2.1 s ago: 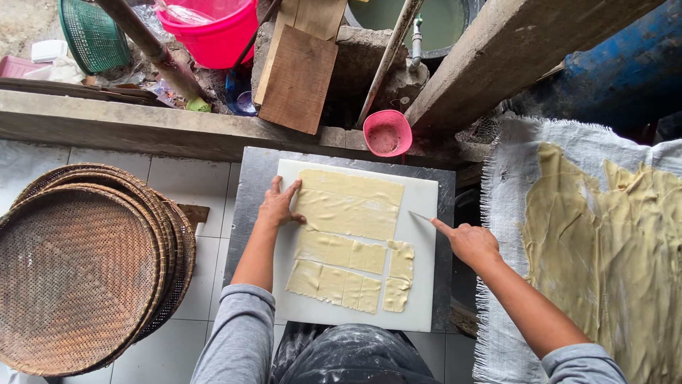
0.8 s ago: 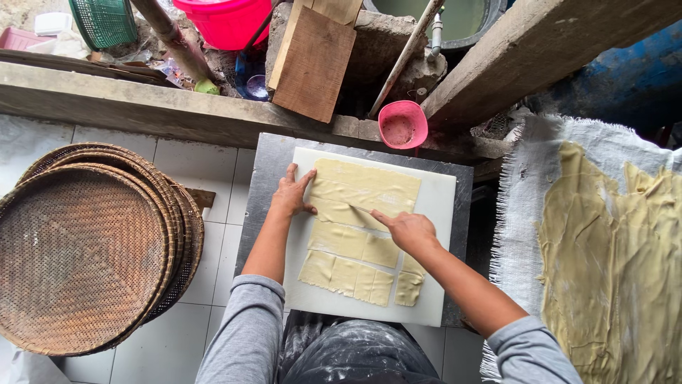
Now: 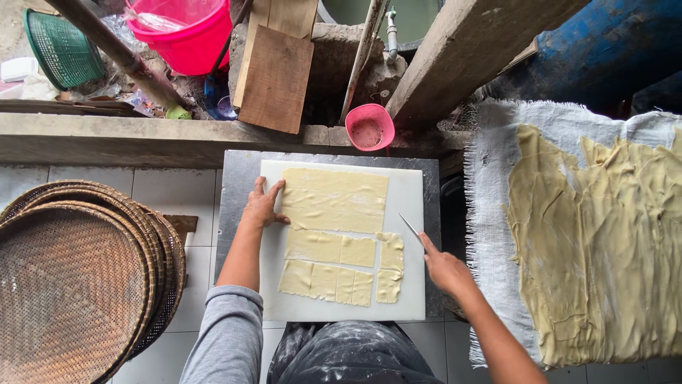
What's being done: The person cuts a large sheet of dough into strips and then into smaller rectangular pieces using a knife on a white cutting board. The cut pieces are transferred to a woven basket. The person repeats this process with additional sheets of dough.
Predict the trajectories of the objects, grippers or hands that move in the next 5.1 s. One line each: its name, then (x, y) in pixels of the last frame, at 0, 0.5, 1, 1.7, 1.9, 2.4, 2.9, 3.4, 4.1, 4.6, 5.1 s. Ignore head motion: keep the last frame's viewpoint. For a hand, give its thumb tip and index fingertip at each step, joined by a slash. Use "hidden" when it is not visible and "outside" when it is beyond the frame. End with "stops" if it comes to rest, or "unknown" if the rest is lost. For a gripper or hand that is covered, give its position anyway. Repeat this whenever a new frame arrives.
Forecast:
kitchen knife: (416, 233) (366, 192) (361, 256) (340, 193) (337, 235) (324, 196) (316, 184) (316, 184) (317, 222) (306, 202) (298, 219)
right hand: (427, 255)/(422, 229) (367, 213)/(371, 194) (361, 287)/(366, 259) (342, 215)/(347, 192) (337, 263)/(344, 240) (324, 223)/(331, 200) (310, 207)/(322, 186) (316, 210)/(324, 186) (315, 254)/(323, 226) (306, 227)/(315, 206) (300, 251)/(307, 222)

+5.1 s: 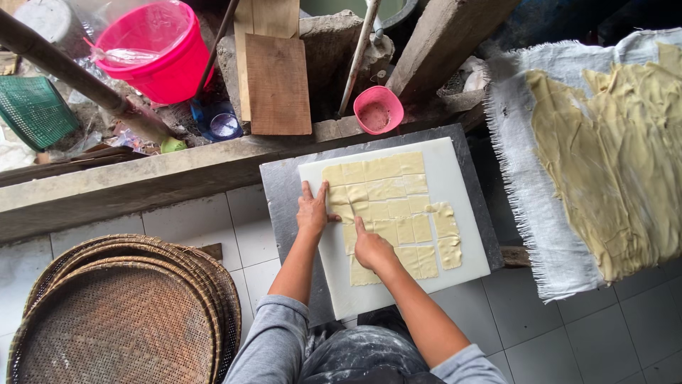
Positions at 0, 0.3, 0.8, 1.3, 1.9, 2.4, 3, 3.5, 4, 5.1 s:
kitchen knife: (354, 212) (363, 239) (417, 247) (535, 233) (624, 195) (623, 197) (608, 217) stops
white cutting board: (391, 225) (391, 225) (391, 225) (391, 225) (391, 225) (391, 225) (388, 225) (394, 235) (342, 283) outside
batch of cut dough pieces: (385, 219) (385, 219) (385, 219) (385, 219) (385, 219) (385, 219) (377, 221) (381, 227) (329, 270) (165, 365)
left hand: (336, 221)/(325, 180) (336, 220)/(324, 180) (340, 213)/(320, 203) (335, 209)/(321, 204) (314, 221)/(299, 220) (324, 265)/(305, 265) (315, 262)/(308, 273) (317, 272)/(312, 283) (285, 348)/(295, 352) outside
right hand: (365, 241)/(361, 213) (377, 263)/(367, 236) (418, 262)/(413, 235) (514, 250)/(522, 224) (589, 217)/(610, 197) (580, 206)/(602, 194) (462, 221)/(465, 215) (470, 214)/(468, 226) (411, 228)/(412, 236) (231, 288)/(239, 287)

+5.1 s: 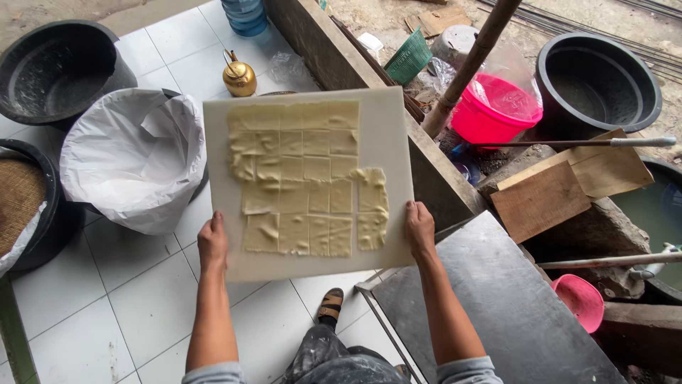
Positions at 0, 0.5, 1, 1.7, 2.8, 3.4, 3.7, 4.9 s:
white cutting board: (312, 186) (318, 258) (354, 244) (487, 322) (500, 328) stops
batch of cut dough pieces: (303, 179) (292, 146) stops
left hand: (218, 214)/(226, 225) (240, 276)/(242, 293) (263, 248)/(266, 262) (419, 254)/(409, 260) (419, 271)/(411, 262) (421, 265)/(409, 258) (420, 265)/(408, 258) unknown
right hand: (411, 204)/(406, 211) (396, 259)/(397, 270) (436, 270)/(431, 281) outside outside outside outside outside

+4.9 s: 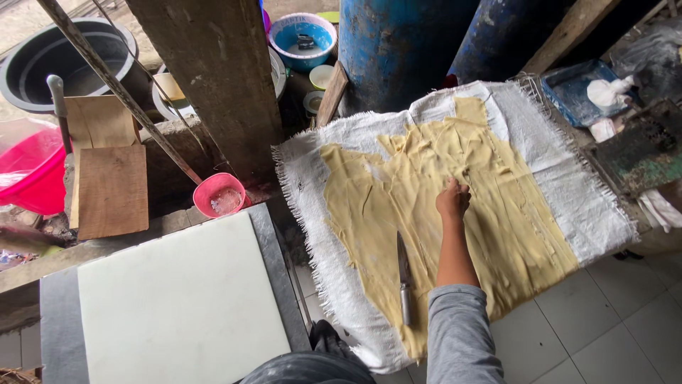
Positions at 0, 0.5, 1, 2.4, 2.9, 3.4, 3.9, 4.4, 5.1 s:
long dough sheet: hidden hidden hidden (436, 362) (354, 333) (115, 342) (158, 324) (164, 317) (174, 311)
right hand: (444, 189)/(449, 176) (440, 182)/(443, 175) (442, 176)/(443, 172) (454, 335)/(470, 301) (324, 348)/(328, 322) (276, 311)/(278, 305) (263, 265)/(267, 262) (214, 298)/(212, 288) (230, 269)/(233, 264)

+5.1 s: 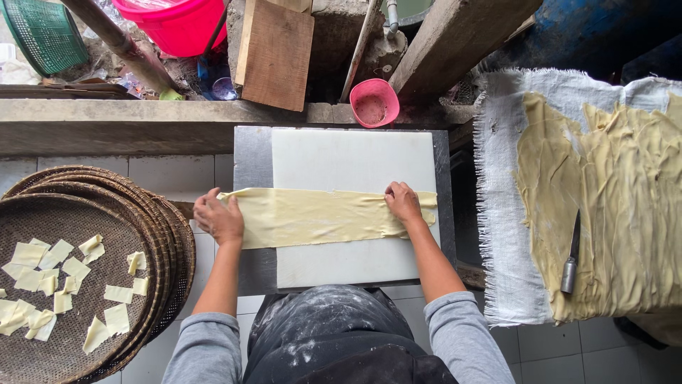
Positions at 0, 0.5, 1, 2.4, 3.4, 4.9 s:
kitchen knife: (572, 254) (572, 254) (572, 254) (572, 254) (428, 217) (309, 213)
long dough sheet: (328, 217) (324, 214) (326, 215) (321, 215) (315, 219) (309, 212)
left hand: (236, 197)/(223, 190) (371, 257)/(377, 236) (241, 244)/(225, 248) (212, 220)/(215, 223) (212, 211)/(211, 212) (213, 214)/(217, 215)
right hand: (387, 195)/(389, 192) (381, 186)/(382, 180) (412, 242)/(419, 236) (513, 236)/(529, 235) (433, 236)/(436, 228) (329, 216)/(325, 216)

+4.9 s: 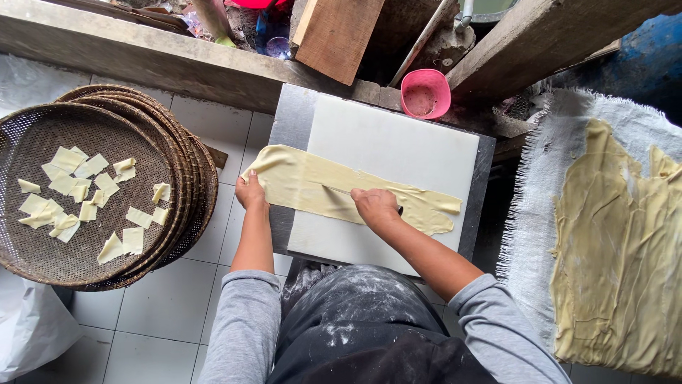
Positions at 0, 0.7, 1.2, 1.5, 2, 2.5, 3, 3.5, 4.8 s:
kitchen knife: (350, 193) (433, 216) (495, 230) (503, 238) (475, 245) (469, 264) (463, 272) (471, 285) (455, 218)
white cutting board: (384, 185) (384, 185) (382, 189) (385, 191) (383, 189) (390, 196) (397, 201) stops
long dough sheet: (346, 192) (350, 192) (349, 192) (349, 191) (351, 193) (347, 196) (365, 205) stops
left hand: (252, 170)/(254, 172) (250, 169)/(253, 171) (250, 170)/(252, 171) (253, 169)/(255, 171) (254, 175)/(255, 177) (248, 173)/(247, 175) (337, 223)/(338, 211) (418, 266)/(424, 244) (400, 229)/(410, 205)
right hand: (369, 201)/(364, 200) (452, 226)/(445, 223) (511, 242)/(506, 242) (502, 255)/(509, 255) (460, 255)/(469, 260) (450, 273)/(463, 275) (441, 279)/(455, 272) (445, 288)/(457, 282) (433, 243)/(447, 215)

